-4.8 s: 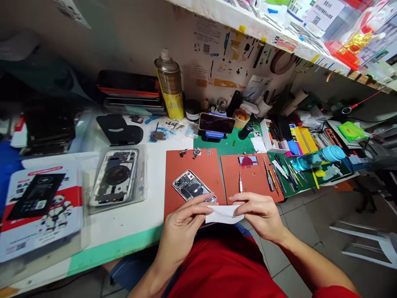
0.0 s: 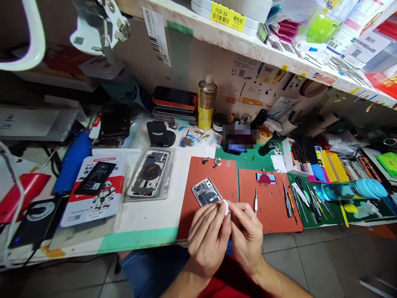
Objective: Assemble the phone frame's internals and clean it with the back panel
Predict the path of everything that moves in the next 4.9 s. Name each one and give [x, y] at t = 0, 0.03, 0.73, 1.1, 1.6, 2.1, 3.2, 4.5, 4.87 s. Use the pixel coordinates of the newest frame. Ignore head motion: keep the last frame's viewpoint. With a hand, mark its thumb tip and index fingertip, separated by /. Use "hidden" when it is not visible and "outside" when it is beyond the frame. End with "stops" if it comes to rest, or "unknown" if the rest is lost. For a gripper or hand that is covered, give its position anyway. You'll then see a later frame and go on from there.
white cleaning cloth: [226, 207] [226, 207] [229, 206] [261, 127] hidden hidden [216, 187] [212, 182] [212, 182]
white phone frame with exposed internals: [207, 195] [207, 195] [207, 195] [210, 200] [212, 193] [214, 196] [201, 209] [195, 212] [194, 212]
left hand: [223, 215]/[229, 205] [223, 216]/[229, 205] [205, 219]/[214, 201] [221, 203]/[195, 191] [221, 197]/[205, 180] [213, 192]/[195, 178] [185, 210]/[193, 196] [184, 216]/[189, 198] [183, 217]/[189, 198]
right hand: [230, 216]/[226, 204] [230, 216]/[225, 204] [235, 199]/[228, 203] [265, 125]/[262, 126] [255, 120]/[255, 121] [256, 119]/[255, 119] [223, 194]/[218, 190] [219, 190]/[212, 186] [220, 190]/[214, 183]

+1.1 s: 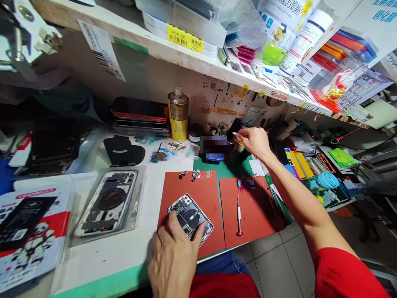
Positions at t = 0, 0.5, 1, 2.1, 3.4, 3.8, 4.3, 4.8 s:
white cleaning cloth: [236, 136] hidden hidden [194, 205] [189, 201] [188, 201] [193, 198] [208, 196]
white phone frame with exposed internals: [190, 219] [192, 211] [195, 214] [180, 234] [171, 239] [170, 239] stops
left hand: [202, 221]/[171, 213] [203, 213]/[183, 197] [194, 210]/[172, 197] [159, 240]/[169, 220] [157, 248]/[165, 223] [156, 250]/[165, 223] [146, 246]/[161, 230] [153, 236]/[187, 227]
right hand: [240, 134]/[238, 135] [231, 130]/[231, 130] [232, 128]/[231, 128] [202, 212]/[196, 209] [197, 209]/[189, 205] [198, 208]/[191, 202] [201, 207]/[196, 211] [210, 217]/[201, 209]

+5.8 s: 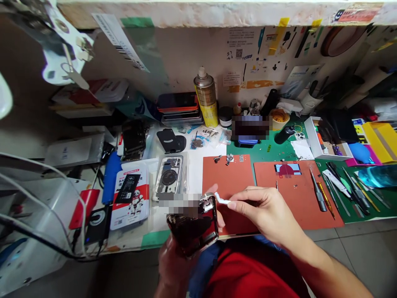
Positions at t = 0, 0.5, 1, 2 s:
white cleaning cloth: [222, 200] [222, 195] [217, 195] [209, 194]
white phone frame with exposed internals: [194, 226] [200, 220] [195, 218] [180, 212]
metal tweezers: hidden hidden [241, 193] [224, 196]
right hand: [228, 202]/[224, 204] [225, 196]/[221, 204] [244, 197]/[232, 196] [229, 201]/[219, 200]

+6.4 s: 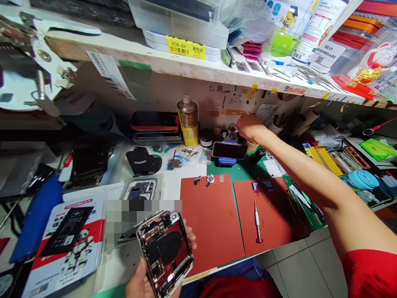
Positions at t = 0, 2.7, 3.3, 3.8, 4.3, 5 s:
white cleaning cloth: hidden [192, 211] [215, 210] [236, 209] [226, 219] [217, 225]
white phone frame with exposed internals: [166, 252] [170, 243] [168, 245] [160, 250] [203, 250] [227, 259]
metal tweezers: hidden [229, 220] [235, 194] [273, 221] [234, 218] hidden
left hand: [139, 251]/[164, 229] [179, 254]/[176, 243] [169, 256]/[162, 242] [128, 260]/[172, 227] [200, 271]/[199, 240] [218, 277]/[223, 248]

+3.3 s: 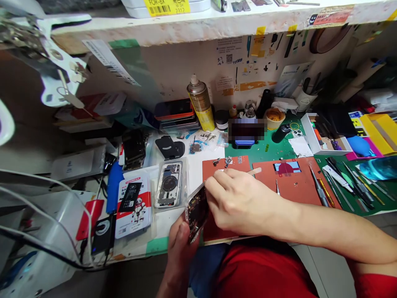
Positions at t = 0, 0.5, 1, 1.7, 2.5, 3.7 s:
white cleaning cloth: [228, 187] [248, 186] [243, 196] [236, 201] [236, 203] [234, 207]
white phone frame with exposed internals: [197, 213] [188, 216] [222, 220] [244, 230] [246, 232] [246, 237]
metal tweezers: [249, 173] [290, 200] [252, 196] hidden hidden hidden
left hand: [198, 221]/[192, 210] [165, 219]/[197, 200] [221, 235]/[217, 211] [237, 242]/[240, 220] [237, 238]/[249, 222] [232, 243]/[251, 219]
right hand: [211, 193]/[218, 205] [259, 214]/[237, 205] [246, 195]/[243, 201] [237, 201]/[237, 206] [237, 204]/[236, 209] [235, 208]/[233, 211]

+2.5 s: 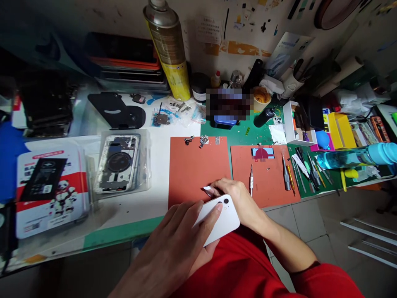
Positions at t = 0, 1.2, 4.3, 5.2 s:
white cleaning cloth: [208, 189] [205, 192] [221, 183] [211, 180]
right hand: [209, 190]/[207, 194] [206, 194]/[204, 197] [228, 213]/[222, 207] [213, 190]/[208, 186]

